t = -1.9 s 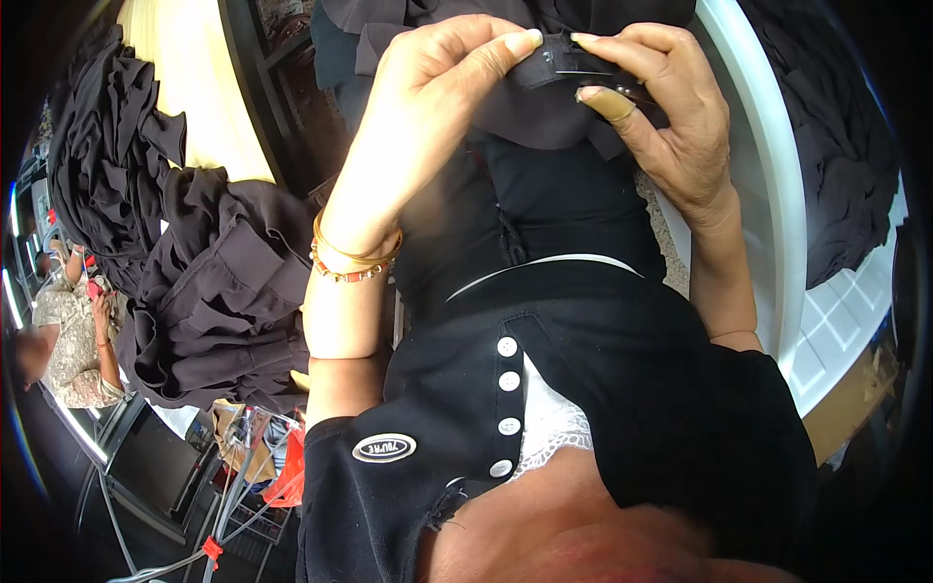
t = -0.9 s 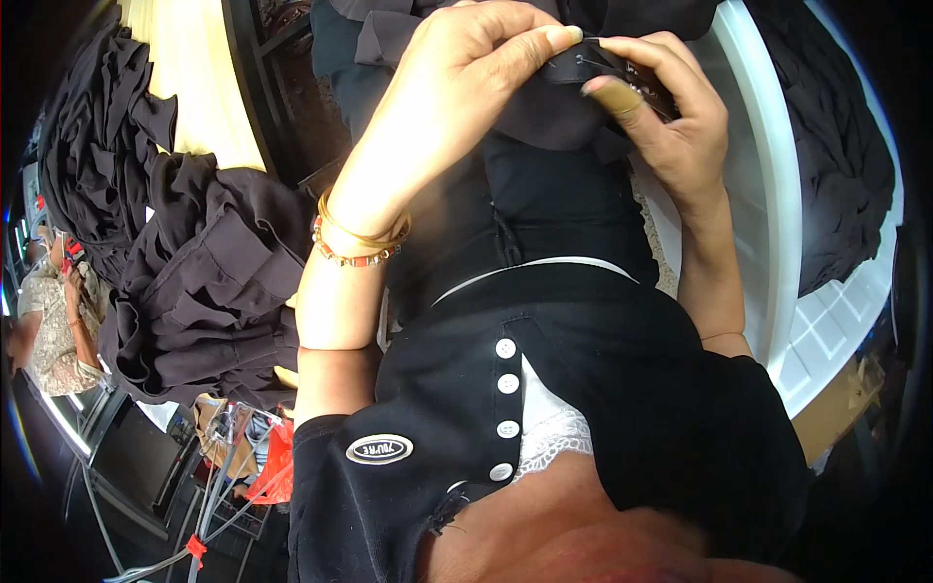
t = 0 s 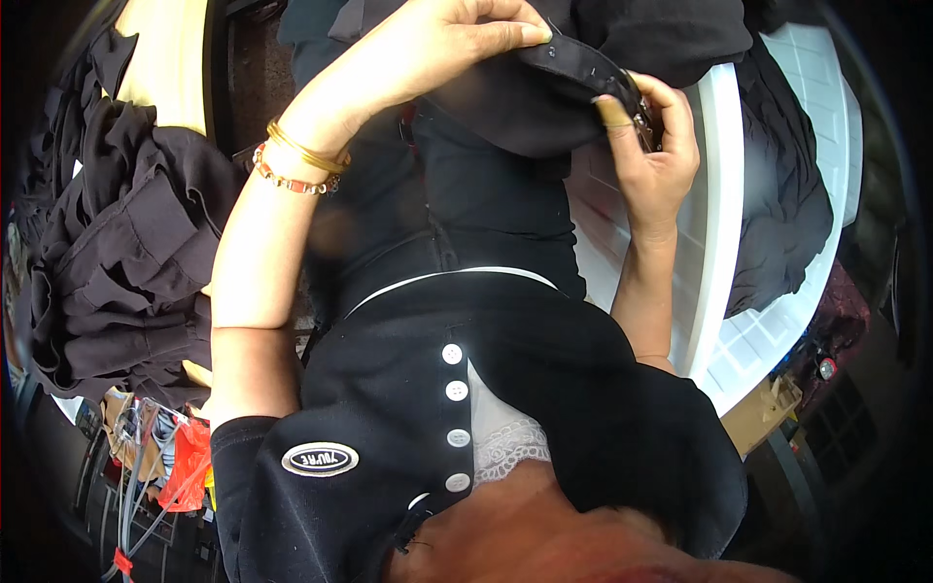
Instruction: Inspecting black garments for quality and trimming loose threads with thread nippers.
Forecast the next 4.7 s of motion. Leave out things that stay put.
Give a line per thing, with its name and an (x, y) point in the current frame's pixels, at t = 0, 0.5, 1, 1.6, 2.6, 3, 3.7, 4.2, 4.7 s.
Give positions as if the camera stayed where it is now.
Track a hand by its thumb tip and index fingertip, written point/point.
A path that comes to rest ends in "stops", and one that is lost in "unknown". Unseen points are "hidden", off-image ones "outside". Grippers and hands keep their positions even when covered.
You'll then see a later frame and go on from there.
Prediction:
black thread nippers: (643, 117) (579, 77) (590, 101) (588, 120) (652, 259) (536, 181) (520, 162) (543, 131) (548, 129)
black buttoned garment: (561, 80) (559, 67) (572, 27) (583, 28) (484, 24) outside (115, 296) stops
black buttoned garment: hidden hidden hidden hidden hidden hidden outside outside (486, 159)
left hand: (537, 35)/(533, 38) (537, 35)/(530, 35) (528, 75)/(527, 74) (569, 66)/(485, 1) unknown
right hand: (596, 100)/(622, 82) (564, 89)/(578, 55) (572, 115)/(580, 83) (549, 110)/(597, 76) (597, 290)/(544, 209) (496, 199)/(473, 162) (484, 176)/(463, 163) (507, 142)/(485, 125) (651, 96)/(633, 59)

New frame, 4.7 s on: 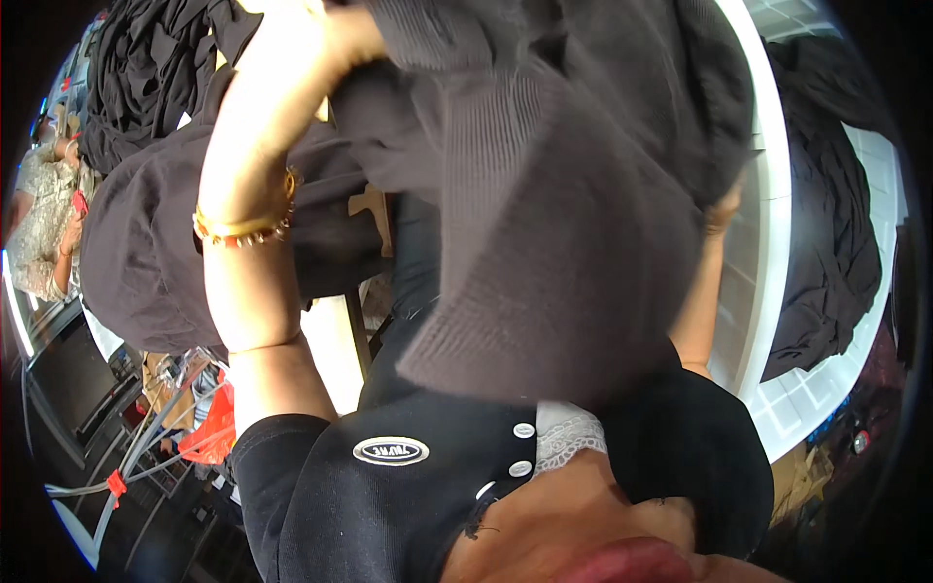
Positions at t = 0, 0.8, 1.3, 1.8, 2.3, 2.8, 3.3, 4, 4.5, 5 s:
black thread nippers: (626, 162) (635, 156) (615, 114) (569, 118) (561, 110) (548, 118) (508, 120) (616, 110) (620, 267) (728, 224)
black buttoned garment: (576, 175) (529, 161) (526, 161) (512, 175) (511, 178) (467, 177) (462, 185) (493, 181) (496, 190) (395, 175)
left hand: (387, 56)/(401, 5) (496, 69)/(495, 53) (497, 75)/(509, 54) (493, 94)/(498, 59) (498, 91)/(507, 60) (421, 129)/(428, 70) (427, 121)/(432, 44) (413, 161)/(416, 146) (420, 174)/(418, 137) (191, 153)/(177, 125)
right hand: (713, 138)/(699, 104) (599, 144)/(606, 117) (589, 120)/(599, 73) (555, 132)/(553, 87) (555, 127)/(550, 94) (537, 139)/(528, 87) (515, 139)/(494, 103) (585, 115)/(577, 89) (581, 295)/(576, 272) (742, 261)/(694, 227)

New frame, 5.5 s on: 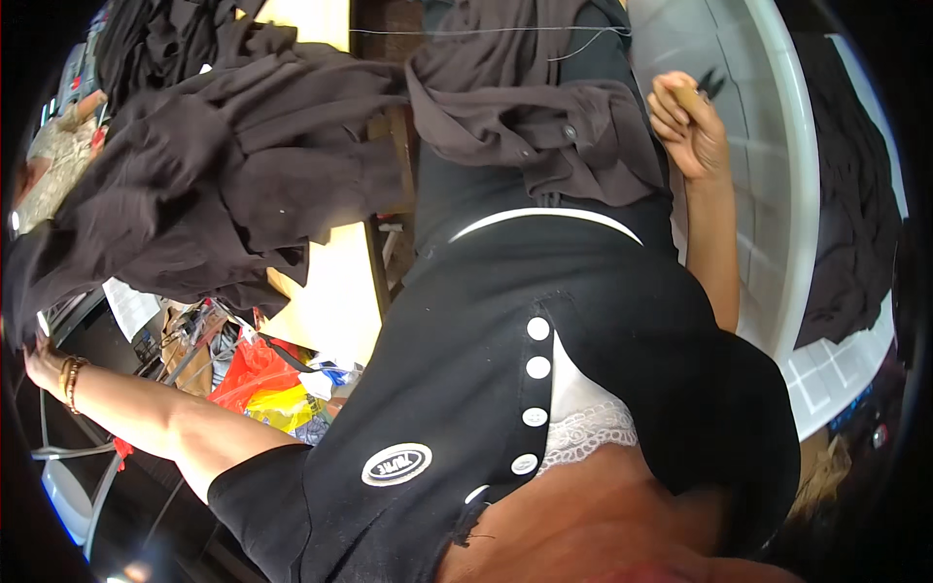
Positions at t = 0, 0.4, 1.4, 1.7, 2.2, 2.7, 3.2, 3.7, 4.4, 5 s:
black thread nippers: (709, 87) (649, 144) (676, 56) (628, 61) (611, 62) (616, 62) (621, 61) (643, 67) (581, 87) (585, 83)
black buttoned garment: (219, 182) (247, 175) stops
black buttoned garment: (532, 134) (532, 134) (581, 110) (565, 99) (560, 103) (562, 106) (563, 106) (573, 119) (540, 132) (554, 135)
left hand: (69, 222)/(66, 215) (387, 96)/(406, 69) (550, 51)/(566, 43) (537, 36)/(554, 34) (546, 44)/(555, 33) (543, 48)/(553, 29) (542, 49)/(552, 31) (547, 57)/(558, 40) (523, 78)/(544, 71) (529, 88)/(551, 70)
right hand: (679, 87)/(661, 85) (610, 165)/(616, 132) (650, 60)/(653, 31) (610, 75)/(615, 29) (599, 77)/(599, 34) (601, 79)/(600, 36) (611, 76)/(608, 38) (606, 75)/(608, 49) (578, 102)/(563, 55) (585, 100)/(577, 65)

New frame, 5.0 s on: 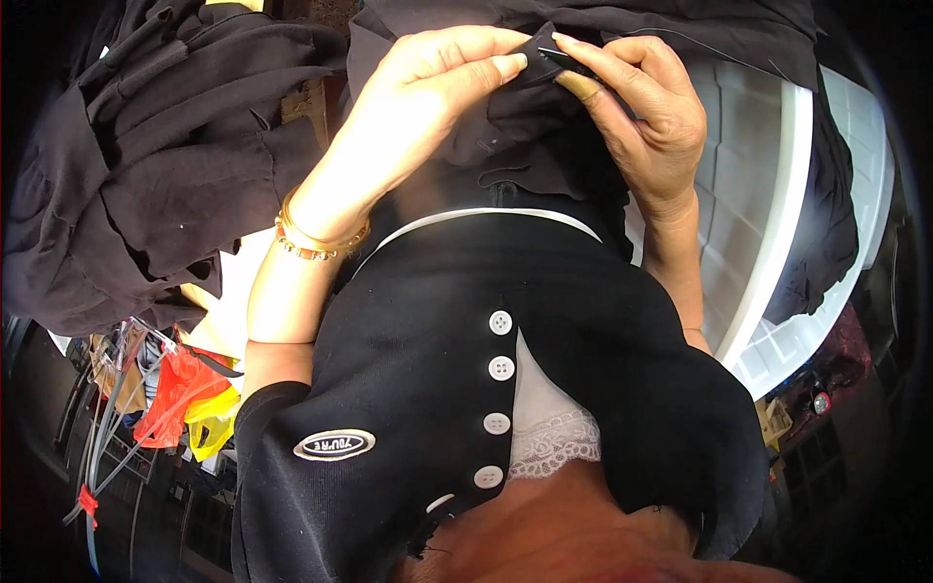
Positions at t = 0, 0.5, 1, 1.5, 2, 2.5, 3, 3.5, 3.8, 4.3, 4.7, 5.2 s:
black thread nippers: (574, 66) (634, 91) (708, 134) (651, 115) (641, 64) (579, 47) (688, 188) (730, 132) (684, 111) (647, 99) (652, 105) (681, 128)
black buttoned garment: (525, 124) (567, 141) (64, 122) (162, 161) stops
black buttoned garment: (641, 22) (641, 22) (641, 22) (641, 22) outside (524, 10) (492, 110) (608, 105) (593, 101) (592, 108) stops
left hand: (504, 64)/(534, 45) (527, 186)/(569, 76) unknown
right hand: (567, 84)/(570, 43) (575, 228)/(583, 194) (621, 100)/(605, 40) (594, 97)/(578, 80) (591, 54)/(611, 28) (519, 58)/(528, 2) (596, 187)/(620, 170) (678, 126)/(661, 117) (648, 115)/(669, 64) (627, 116)/(645, 73) (632, 117)/(649, 74) (622, 121)/(640, 88)

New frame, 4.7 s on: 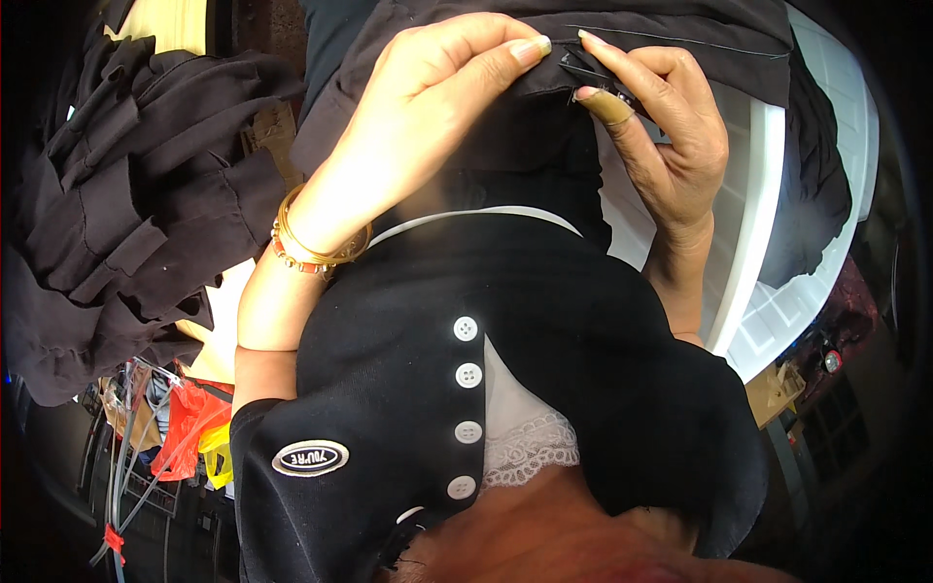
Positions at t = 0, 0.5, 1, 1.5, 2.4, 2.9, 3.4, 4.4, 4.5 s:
black thread nippers: (598, 79) (634, 99) (662, 86) (581, 84) (550, 179) (536, 111) (537, 99) (526, 97) (540, 103)
black buttoned garment: (539, 95) (537, 92) (550, 88) (548, 71) (507, 77) (487, 73) (489, 87) (492, 102) (492, 100)
left hand: (524, 57)/(542, 54) (510, 49)/(530, 49) (497, 60)/(516, 53) (498, 61)/(519, 51) (394, 57)/(435, 43) (448, 100)/(461, 70) (437, 89)/(450, 79) (450, 91)/(455, 83) (451, 93)/(461, 84)
right hand: (579, 95)/(588, 46) (570, 101)/(583, 64) (612, 77)/(634, 51) (572, 101)/(575, 56) (527, 191)/(517, 151) (487, 142)/(507, 98) (481, 120)/(485, 71) (500, 105)/(494, 79) (513, 111)/(505, 80)

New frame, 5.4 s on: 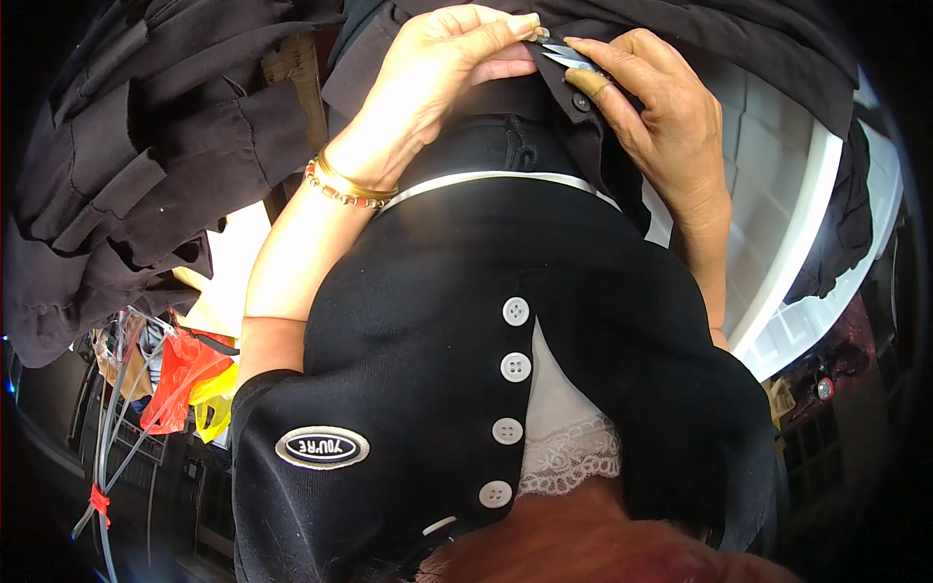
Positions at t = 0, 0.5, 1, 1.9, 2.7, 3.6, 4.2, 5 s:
black thread nippers: (577, 61) (575, 54) (586, 56) (627, 52) outside (620, 109) (672, 15) (689, 15)
black buttoned garment: (569, 55) (564, 57) (575, 36) outside outside (641, 7) outside outside
left hand: (503, 23)/(520, 28) (509, 22)/(533, 23) (498, 30)/(500, 29) unknown
right hand: (577, 76)/(572, 40) (575, 67)/(568, 29) (585, 73)/(597, 48) (583, 60)/(589, 31) outside (589, 85)/(618, 45) (642, 29)/outside (655, 26)/outside

